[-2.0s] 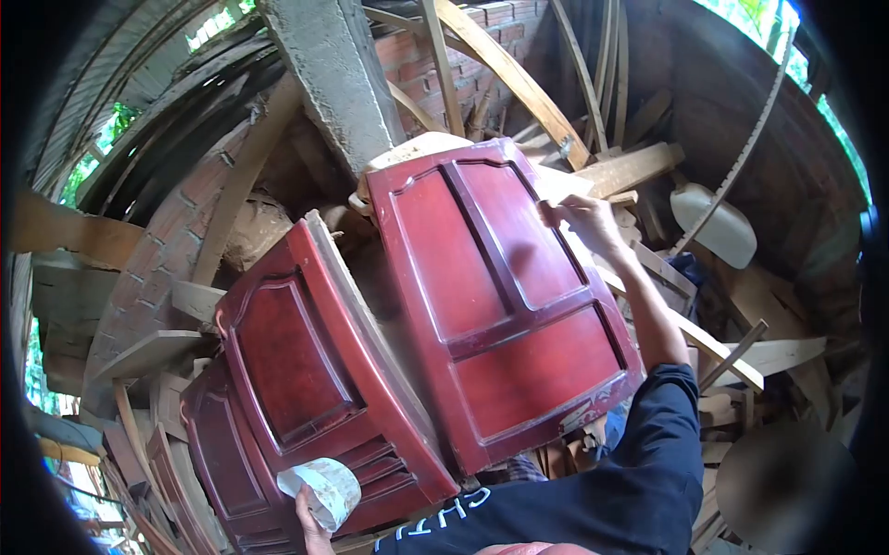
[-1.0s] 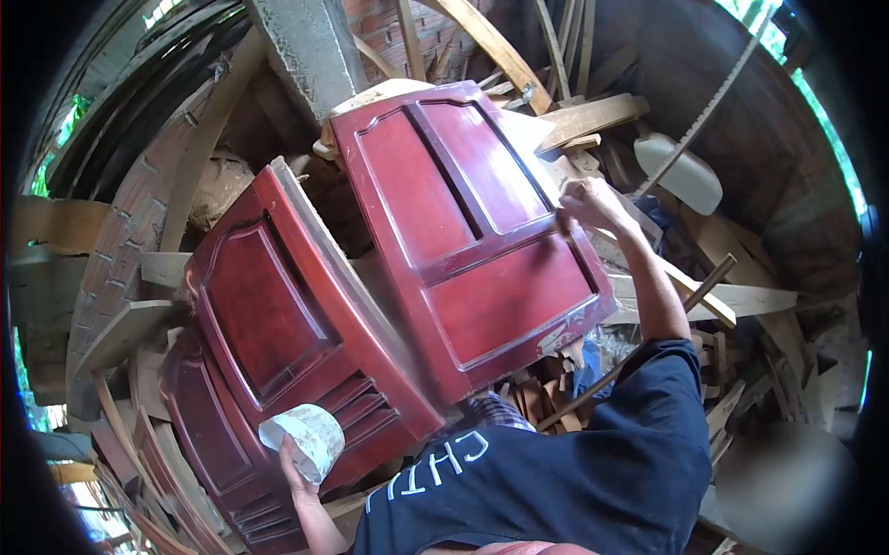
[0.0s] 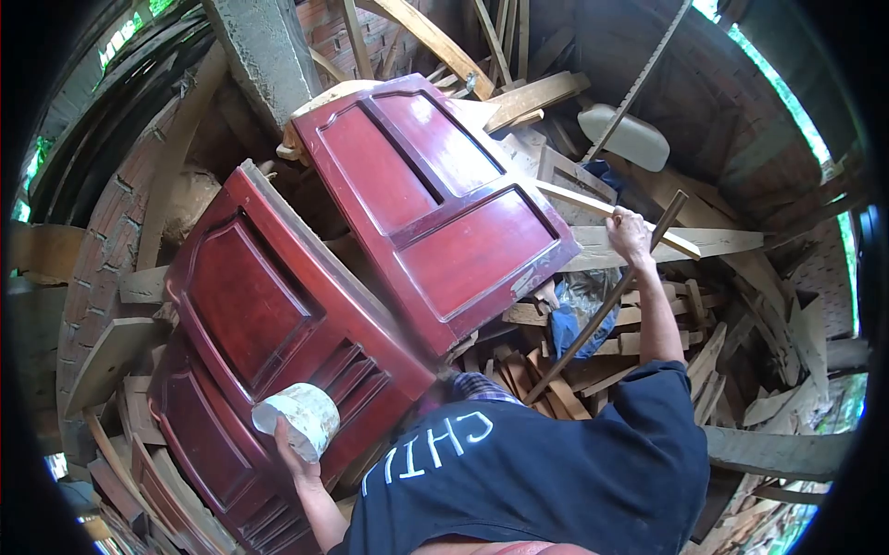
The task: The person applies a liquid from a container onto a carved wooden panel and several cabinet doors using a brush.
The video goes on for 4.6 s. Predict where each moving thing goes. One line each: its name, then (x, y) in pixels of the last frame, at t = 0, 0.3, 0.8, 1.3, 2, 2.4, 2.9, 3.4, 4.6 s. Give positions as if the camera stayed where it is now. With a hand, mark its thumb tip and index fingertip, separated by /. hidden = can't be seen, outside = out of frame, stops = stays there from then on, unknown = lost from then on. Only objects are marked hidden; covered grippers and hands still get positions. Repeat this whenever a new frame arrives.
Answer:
wooden-handled paintbrush: (613, 222) (589, 236) (416, 257) (489, 218) (455, 303) (574, 244) (559, 263) (458, 205) (338, 112)
right hand: (606, 220)/(610, 220) (594, 218)/(597, 223) (420, 271)/(426, 263) (483, 213)/(491, 221) (471, 292)/(477, 292) (577, 240)/(580, 242) (573, 247)/(574, 250) (470, 186)/(470, 190) (349, 100)/(347, 106)

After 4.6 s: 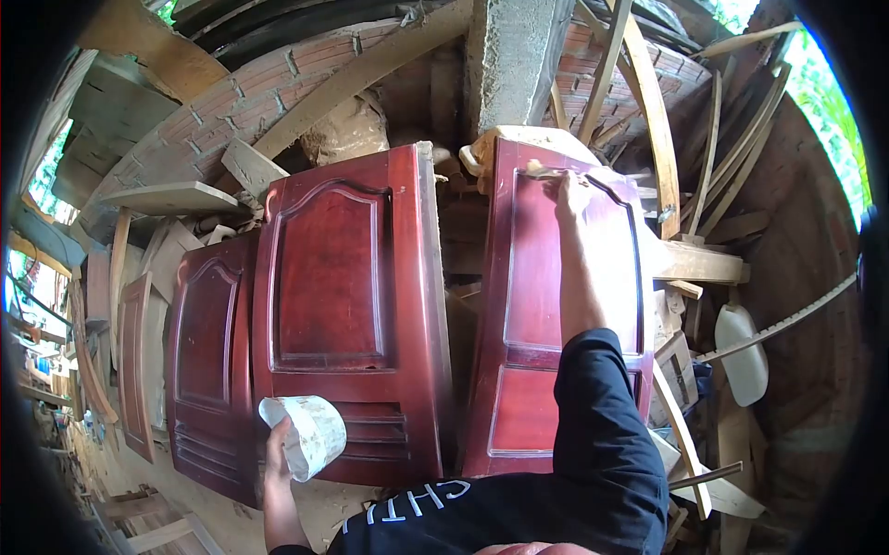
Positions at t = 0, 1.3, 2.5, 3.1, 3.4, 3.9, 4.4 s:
wooden-handled paintbrush: (549, 173) (570, 224) (632, 308) (617, 292) (674, 327) (650, 351) (631, 192)
right hand: (567, 170)/(562, 174) (575, 235)/(578, 234) (642, 293)/(642, 297) (620, 304)/(618, 294) (663, 338)/(664, 335) (671, 333)/(670, 339) (632, 184)/(635, 180)

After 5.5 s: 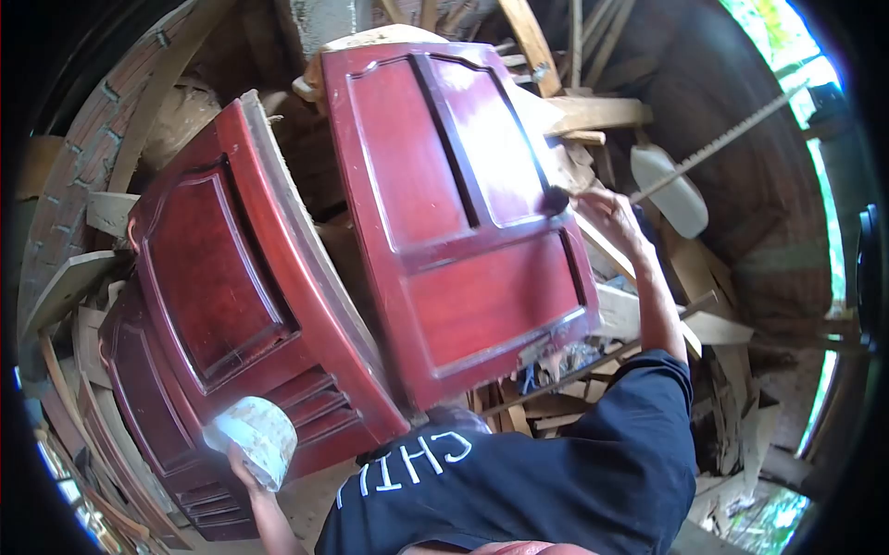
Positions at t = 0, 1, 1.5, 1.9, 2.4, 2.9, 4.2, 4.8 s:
wooden-handled paintbrush: (564, 198) (599, 296) (575, 333) (494, 385) (607, 219) (639, 359) (421, 461) (380, 302)
right hand: (580, 206)/(579, 199) (604, 290)/(603, 292) (599, 337)/(595, 332) (535, 395)/(527, 384) (622, 231)/(617, 229) (645, 338)/(640, 339) (449, 463)/(444, 456) (409, 306)/(408, 301)

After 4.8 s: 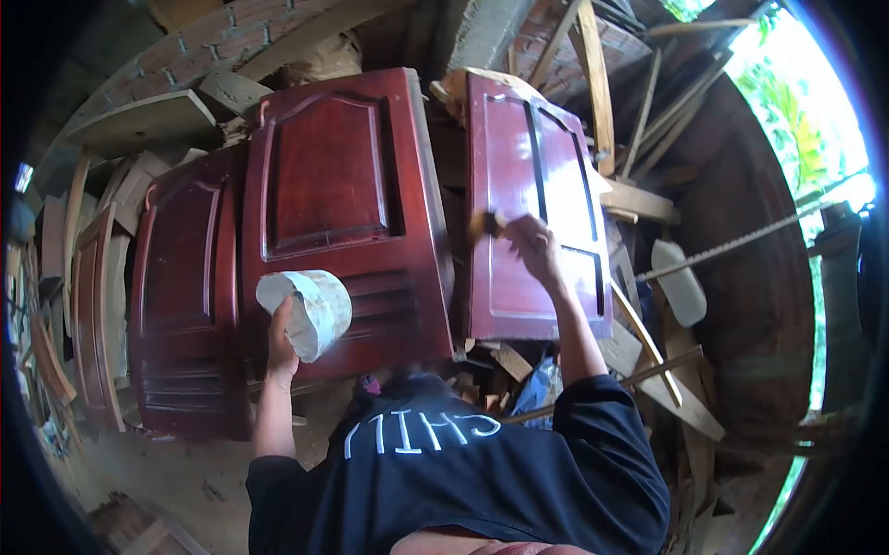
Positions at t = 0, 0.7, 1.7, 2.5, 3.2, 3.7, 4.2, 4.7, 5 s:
white plastic container: (308, 311) (311, 306) (312, 306) (308, 311) (306, 307) (305, 311) (299, 312) (239, 382) (231, 396)
wooden-handled paintbrush: (492, 226) (483, 81) (454, 70) (437, 208) (422, 432) (464, 429) (422, 219) (462, 325) (314, 351)
left hand: (280, 302)/(297, 287) (285, 292)/(300, 281) (286, 293)/(301, 283) (283, 303)/(300, 291) (287, 309)/(302, 290) (286, 310)/(300, 290) (275, 315)/(293, 297) (213, 390)/(222, 368) (205, 405)/(212, 384)
right hand: (512, 235)/(511, 233) (488, 80)/(490, 82) (461, 72)/(462, 70) (452, 226)/(450, 216) (445, 458)/(442, 453) (463, 426)/(467, 420) (418, 232)/(417, 229) (464, 317)/(465, 322) (308, 346)/(317, 346)

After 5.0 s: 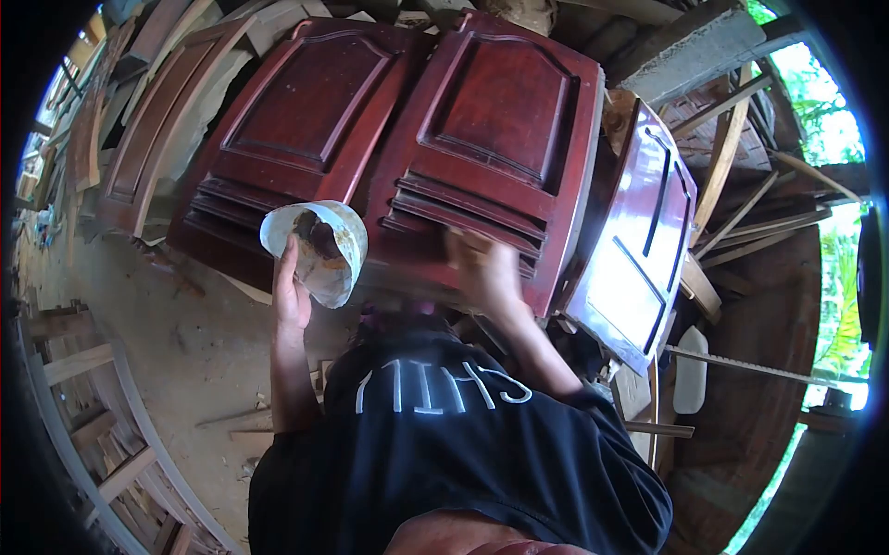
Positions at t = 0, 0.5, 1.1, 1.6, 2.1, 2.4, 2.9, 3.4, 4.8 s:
white plastic container: (317, 250) (280, 252) (277, 255) (279, 256) (275, 260) (277, 260) (277, 251) (273, 251) (281, 249)
wooden-handled paintbrush: (458, 247) (563, 285) (403, 146) (430, 176) (397, 180) (572, 226) (409, 149) (520, 160) hidden
left hand: (284, 244)/(297, 227) (248, 251)/(266, 231) (245, 255)/(264, 232) (249, 255)/(265, 232) (247, 258)/(265, 235) (249, 258)/(266, 236) (252, 250)/(261, 227) (252, 248)/(263, 225) (263, 245)/(272, 223)
right hand: (458, 240)/(461, 244) (573, 278)/(570, 277) (405, 160)/(406, 153) (421, 189)/(425, 180) (416, 192)/(414, 181) (571, 214)/(574, 215) (441, 133)/(442, 144) (489, 141)/(492, 146) (492, 145)/(490, 143)

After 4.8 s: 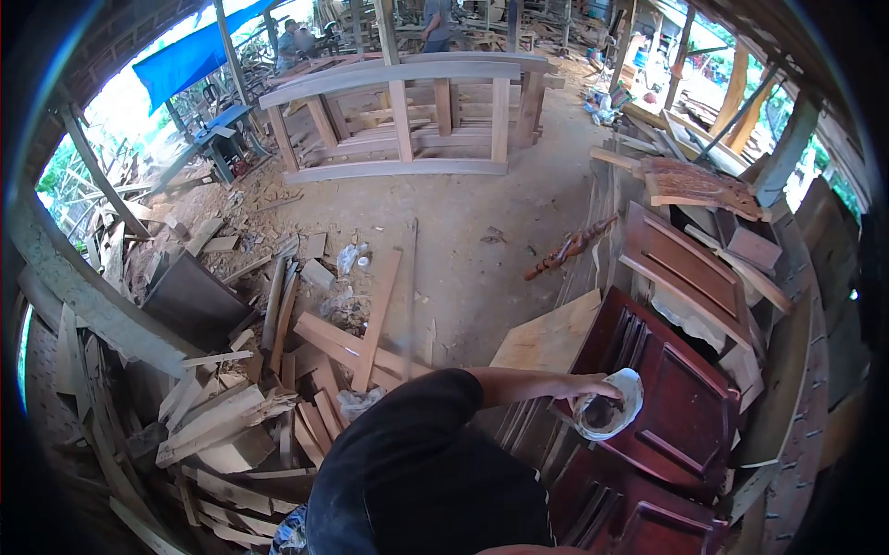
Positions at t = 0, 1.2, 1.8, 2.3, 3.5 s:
white plastic container: (608, 405) (595, 400) (598, 403) (600, 410) (546, 316)
wooden-handled paintbrush: hidden outside outside outside (556, 310)
left hand: (621, 396)/(624, 398) (603, 379)/(608, 387) (603, 383)/(609, 394) (611, 392)/(613, 403) (548, 305)/(553, 291)
right hand: outside outside outside outside (575, 317)/(566, 325)

